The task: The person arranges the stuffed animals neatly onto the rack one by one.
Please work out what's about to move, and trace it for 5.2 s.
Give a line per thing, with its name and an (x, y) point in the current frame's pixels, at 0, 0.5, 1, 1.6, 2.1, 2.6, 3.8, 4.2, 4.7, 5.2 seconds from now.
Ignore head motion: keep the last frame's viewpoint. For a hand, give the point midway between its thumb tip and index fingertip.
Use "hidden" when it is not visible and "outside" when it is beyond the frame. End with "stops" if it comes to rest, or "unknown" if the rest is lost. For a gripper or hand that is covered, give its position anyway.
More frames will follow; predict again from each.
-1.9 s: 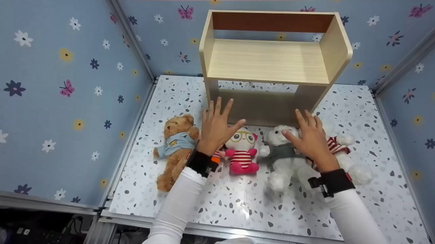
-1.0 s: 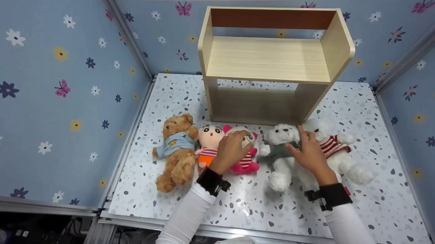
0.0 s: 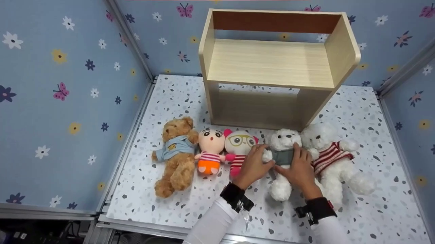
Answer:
white teddy bear in green sweater: (283, 157) (283, 156) (283, 156) (283, 156) (282, 157) (282, 158) (288, 154) (291, 153) (286, 151) (281, 148)
left hand: (266, 149) (268, 151) (267, 151) (266, 153) (265, 154) (265, 154) (270, 151) (277, 161) (271, 162) (263, 157)
right hand: (280, 151) (280, 152) (281, 152) (281, 152) (280, 153) (281, 154) (287, 150) (290, 150) (285, 148) (285, 146)

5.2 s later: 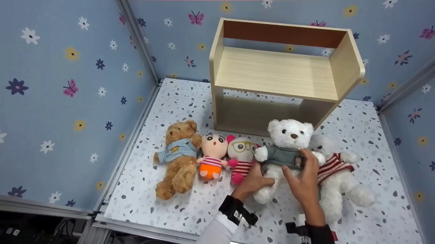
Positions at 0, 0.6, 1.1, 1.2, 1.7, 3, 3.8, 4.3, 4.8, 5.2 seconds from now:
white teddy bear in green sweater: (284, 156) (286, 156) (285, 154) (284, 153) (280, 152) (291, 153) (292, 154) (289, 143) (292, 126) (290, 117)
left hand: (265, 164) (256, 161) (256, 159) (255, 158) (251, 155) (259, 145) (239, 94) (233, 95) stops
right hand: (287, 154) (298, 157) (303, 157) (301, 157) (283, 160) (287, 164) (289, 165) (288, 152) (290, 136) (290, 124)

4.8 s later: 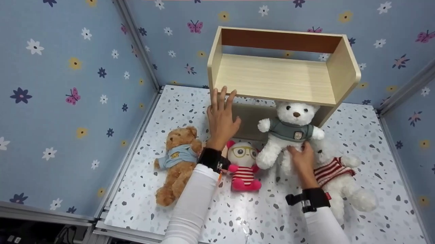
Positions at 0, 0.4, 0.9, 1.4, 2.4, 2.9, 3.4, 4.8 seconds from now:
white teddy bear in green sweater: (291, 131) (288, 121) (288, 117) (286, 120) (287, 119) (288, 117) stops
right hand: (289, 140) (290, 129) (289, 122) (291, 127) (279, 134) (278, 130) (278, 128) (272, 145)

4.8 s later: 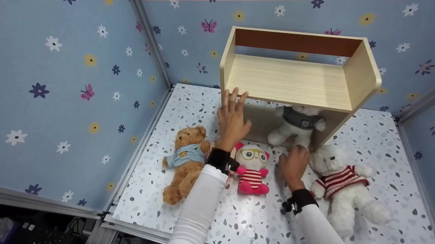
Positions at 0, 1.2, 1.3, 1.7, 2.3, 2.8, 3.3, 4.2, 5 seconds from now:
left hand: (243, 104) (243, 103) (242, 104) (240, 109) (241, 152) (240, 165) (243, 170) stops
right hand: (282, 149) (274, 186) (274, 187) (271, 187) (268, 186) (269, 184) (265, 180) (258, 183) (259, 186)

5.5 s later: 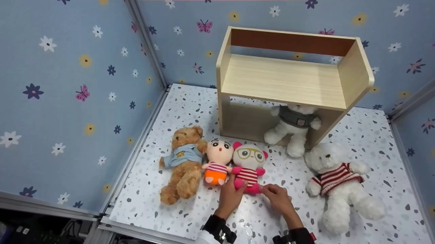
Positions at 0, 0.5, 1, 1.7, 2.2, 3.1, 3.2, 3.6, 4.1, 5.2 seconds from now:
pink and white panda plush with yellow glasses: (248, 168) (248, 168) (251, 169) (262, 173) (268, 174) (272, 176) (274, 175) (280, 174) (284, 169) (291, 150)
left hand: (237, 171) (236, 173) (237, 174) (247, 176) (252, 178) (254, 181) (254, 180) (254, 180) (254, 177) (247, 131)
right hand: (256, 184) (257, 184) (258, 184) (257, 181) (259, 182) (262, 180) (263, 180) (269, 177) (273, 173) (279, 156)

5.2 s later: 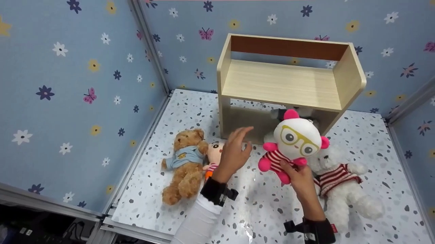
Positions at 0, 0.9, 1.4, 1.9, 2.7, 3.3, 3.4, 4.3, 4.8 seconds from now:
pink and white panda plush with yellow glasses: (289, 150) (294, 140) (290, 133) (296, 121) (317, 92) (324, 71) (324, 69) (329, 60) (329, 61)
left hand: (247, 132) (237, 105) (239, 107) stops
right hand: (278, 155) (281, 146) (278, 139) (283, 127) (305, 94) (313, 75) (314, 74) (320, 66) (323, 69)

